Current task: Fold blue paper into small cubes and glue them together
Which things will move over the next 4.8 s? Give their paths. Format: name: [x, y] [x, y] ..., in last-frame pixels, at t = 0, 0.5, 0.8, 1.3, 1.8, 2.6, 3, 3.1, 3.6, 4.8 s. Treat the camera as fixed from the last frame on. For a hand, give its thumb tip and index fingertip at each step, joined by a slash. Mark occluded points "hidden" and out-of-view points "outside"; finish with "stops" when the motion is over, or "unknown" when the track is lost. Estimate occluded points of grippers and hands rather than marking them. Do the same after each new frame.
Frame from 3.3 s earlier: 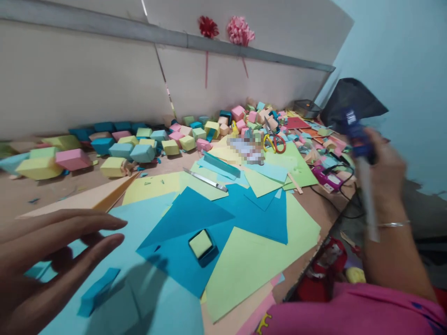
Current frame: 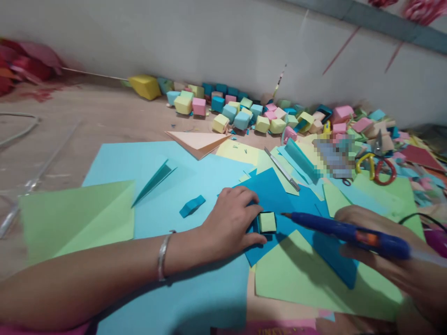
blue hot glue gun: [353, 234] outside [402, 207] [410, 216] stops
small folded blue paper strip: [192, 206] [192, 206] [217, 207] [268, 211] [276, 212] [273, 216] stops
right hand: [336, 248]/[335, 239] [425, 204]/[425, 190] [415, 221]/[413, 207] [316, 216]/[303, 195] [291, 214]/[287, 216] [283, 218]/[278, 223] [284, 218]/[275, 222] [284, 218]/[274, 222] [280, 219]/[275, 225] [284, 228]/[275, 202]

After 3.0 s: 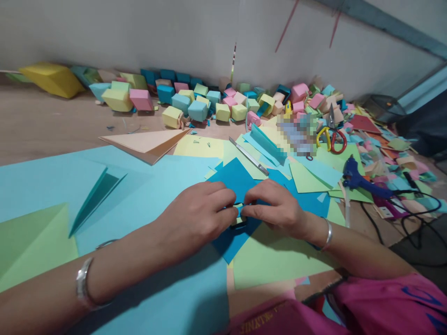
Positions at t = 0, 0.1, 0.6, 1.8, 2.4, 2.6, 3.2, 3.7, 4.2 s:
blue paper cube with light green center: [238, 219] [239, 218] [239, 217] [240, 220] [241, 216] [241, 208] [238, 204] [236, 199] [234, 198]
small folded blue paper strip: [239, 212] [239, 211] [239, 211] [239, 212] [240, 211] [246, 202] hidden hidden hidden
left hand: [234, 211]/[232, 217] [233, 211]/[232, 217] [231, 218]/[232, 220] [203, 208]/[230, 205] [213, 209]/[226, 200] [242, 228]/[241, 195] [244, 203]/[246, 194] [240, 200]/[242, 192] [237, 197]/[239, 191]
right hand: [251, 211]/[245, 216] [251, 211]/[244, 216] [249, 212]/[247, 218] [252, 221]/[240, 197] [240, 226]/[233, 191] [245, 218]/[246, 195] [248, 219]/[250, 206] [250, 213]/[249, 203] [250, 214]/[251, 200]

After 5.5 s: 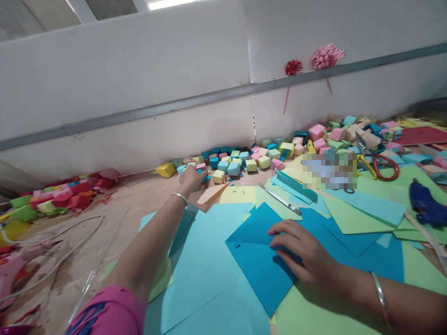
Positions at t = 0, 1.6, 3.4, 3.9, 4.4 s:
left hand: [208, 172]/[199, 173] [201, 181]/[205, 172] unknown
right hand: [282, 250]/[273, 251] [281, 253]/[273, 255] [270, 257]/[261, 253] [274, 256]/[263, 255] [274, 271]/[269, 268]

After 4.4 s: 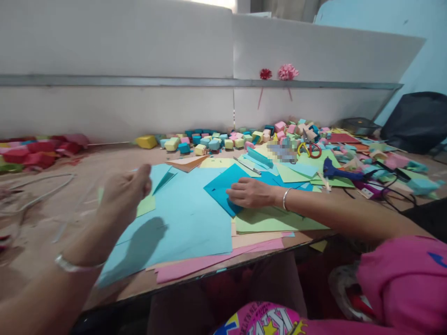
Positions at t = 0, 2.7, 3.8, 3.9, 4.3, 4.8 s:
square dark blue paper sheet: [227, 188] [210, 203] [216, 180] [216, 180] [219, 183] [219, 183]
right hand: [234, 198]/[231, 201] [234, 191]/[232, 193] [230, 174]/[225, 167] [230, 173]/[225, 166] [239, 174]/[227, 163] [233, 164]/[230, 169]

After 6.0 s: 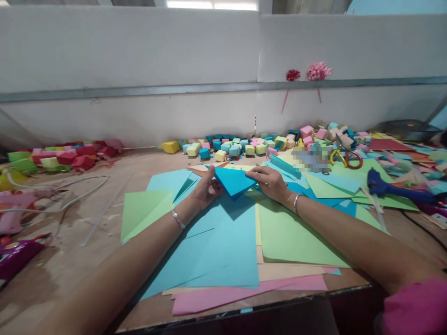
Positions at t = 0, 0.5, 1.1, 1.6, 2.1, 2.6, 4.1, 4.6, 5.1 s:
square dark blue paper sheet: [234, 181] [228, 187] [235, 216] [230, 193] [236, 193] [247, 205] [220, 195] [216, 183] [227, 169]
left hand: [219, 166]/[225, 172] [225, 184]/[227, 175] [237, 203]/[246, 193] [231, 177]/[227, 178] [232, 179]/[231, 181] [244, 199]/[242, 194] [214, 172]/[210, 177] [208, 166]/[206, 173] [218, 176]/[215, 176]
right hand: [257, 178]/[245, 176] [265, 174]/[258, 166] [245, 181]/[250, 190] [254, 171]/[257, 180] [258, 169]/[260, 177] [254, 170]/[259, 180] [236, 198]/[248, 204] [242, 194]/[248, 202] [250, 185]/[252, 192]

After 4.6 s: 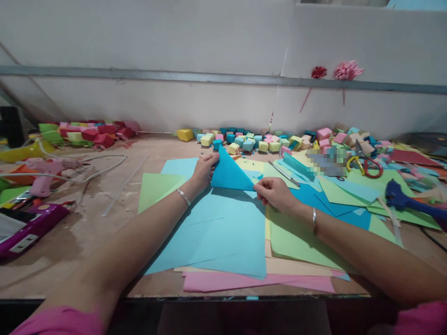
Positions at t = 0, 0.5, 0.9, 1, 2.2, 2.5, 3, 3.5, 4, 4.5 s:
square dark blue paper sheet: [229, 174] [241, 161] [249, 170] [254, 172] [262, 159] [254, 158] [254, 168] [251, 178] stops
left hand: [223, 156]/[219, 162] [231, 167]/[227, 167] [236, 172]/[233, 170] [242, 169]/[239, 171] [249, 175]/[244, 177] [232, 158]/[238, 168] [246, 170]/[245, 168] [253, 185]/[259, 176] [252, 188]/[258, 179] [256, 190]/[259, 180]
right hand: [254, 187]/[259, 196] [263, 180]/[264, 187] [258, 178]/[268, 187] [259, 179]/[270, 185] [291, 155]/[293, 158] [284, 160]/[284, 158] [283, 163]/[282, 159] [276, 168]/[275, 163] [275, 171]/[271, 161] [277, 178]/[264, 165]

